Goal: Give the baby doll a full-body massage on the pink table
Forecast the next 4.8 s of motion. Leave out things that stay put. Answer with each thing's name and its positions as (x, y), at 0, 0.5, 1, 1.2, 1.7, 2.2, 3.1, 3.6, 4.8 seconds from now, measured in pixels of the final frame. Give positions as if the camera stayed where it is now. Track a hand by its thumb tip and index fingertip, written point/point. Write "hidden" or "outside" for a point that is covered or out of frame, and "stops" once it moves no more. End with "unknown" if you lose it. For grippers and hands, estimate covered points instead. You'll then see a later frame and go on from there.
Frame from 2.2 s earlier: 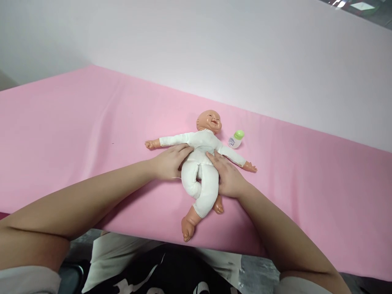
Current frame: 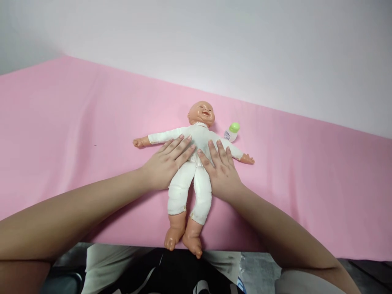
left hand: (185, 170)/(196, 146) (186, 168)/(198, 147) (186, 169)/(199, 148) (186, 171)/(198, 149) (175, 145)/(173, 136) (177, 146)/(171, 139) (179, 155)/(167, 145) (177, 152)/(168, 142) (181, 150)/(172, 143)

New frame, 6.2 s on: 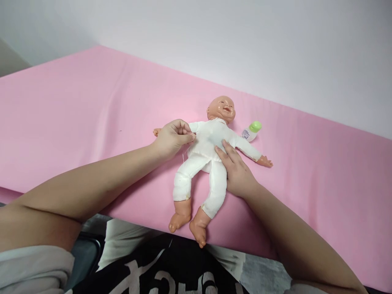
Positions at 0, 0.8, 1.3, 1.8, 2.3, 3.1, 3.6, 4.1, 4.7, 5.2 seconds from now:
left hand: (198, 139)/(190, 133) (188, 134)/(191, 132) (142, 84)/(139, 94) (139, 88)/(140, 94) (162, 108)/(154, 102) (163, 115)/(156, 106) (163, 114)/(157, 101) stops

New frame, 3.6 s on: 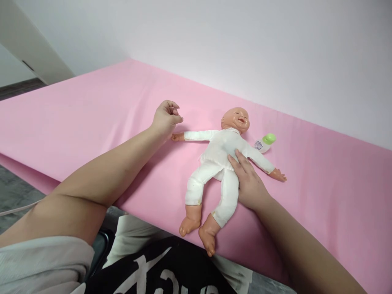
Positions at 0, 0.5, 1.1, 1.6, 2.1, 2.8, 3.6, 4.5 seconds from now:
left hand: (181, 121)/(177, 109) (183, 119)/(176, 111) (183, 119)/(177, 110) (181, 120)/(177, 111) (185, 118)/(181, 114) (180, 113)/(175, 111) (197, 130)/(195, 131) (210, 148)/(207, 149)
right hand: (230, 179)/(228, 156) (231, 178)/(228, 156) (230, 179)/(228, 156) (230, 178)/(228, 156) (231, 178)/(227, 156) (231, 178)/(227, 156) (232, 179)/(228, 157) (241, 177)/(234, 158)

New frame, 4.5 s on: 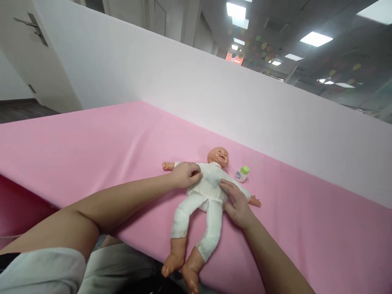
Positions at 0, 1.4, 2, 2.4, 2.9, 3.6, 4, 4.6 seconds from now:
left hand: (201, 175)/(198, 177) (219, 152)/(216, 147) (215, 151)/(214, 148) (220, 153)/(216, 148) (217, 151)/(217, 148) (217, 152)/(217, 148) (215, 151)/(215, 147) (220, 154)/(217, 149)
right hand: (225, 201)/(219, 185) (223, 153)/(226, 151) stops

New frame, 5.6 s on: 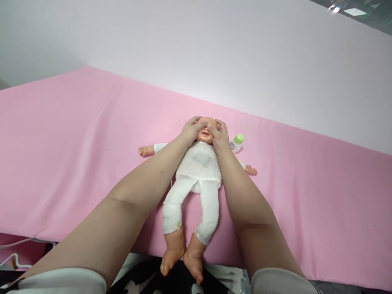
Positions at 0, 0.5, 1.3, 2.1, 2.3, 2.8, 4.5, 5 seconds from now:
left hand: (207, 122)/(205, 119) (203, 121)/(204, 118) (208, 125)/(205, 117) (202, 123)/(203, 116) (200, 124)/(202, 116) (208, 127)/(205, 118) (203, 123)/(205, 118) (199, 124)/(200, 125)

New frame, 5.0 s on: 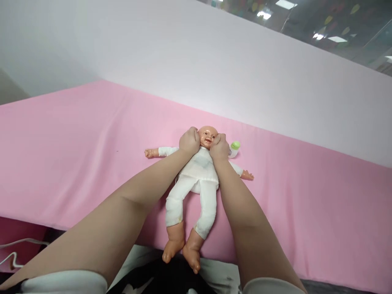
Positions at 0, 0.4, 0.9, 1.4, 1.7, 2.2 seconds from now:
left hand: (199, 132)/(201, 133) (207, 143)/(202, 134) (206, 139)/(201, 138) (202, 136)/(201, 135) (198, 133)/(199, 133) (205, 140)/(201, 137)
right hand: (217, 136)/(216, 135) (204, 143)/(217, 132) (206, 139)/(216, 132) (212, 138)/(216, 132) (216, 137)/(215, 133) (204, 142)/(216, 133)

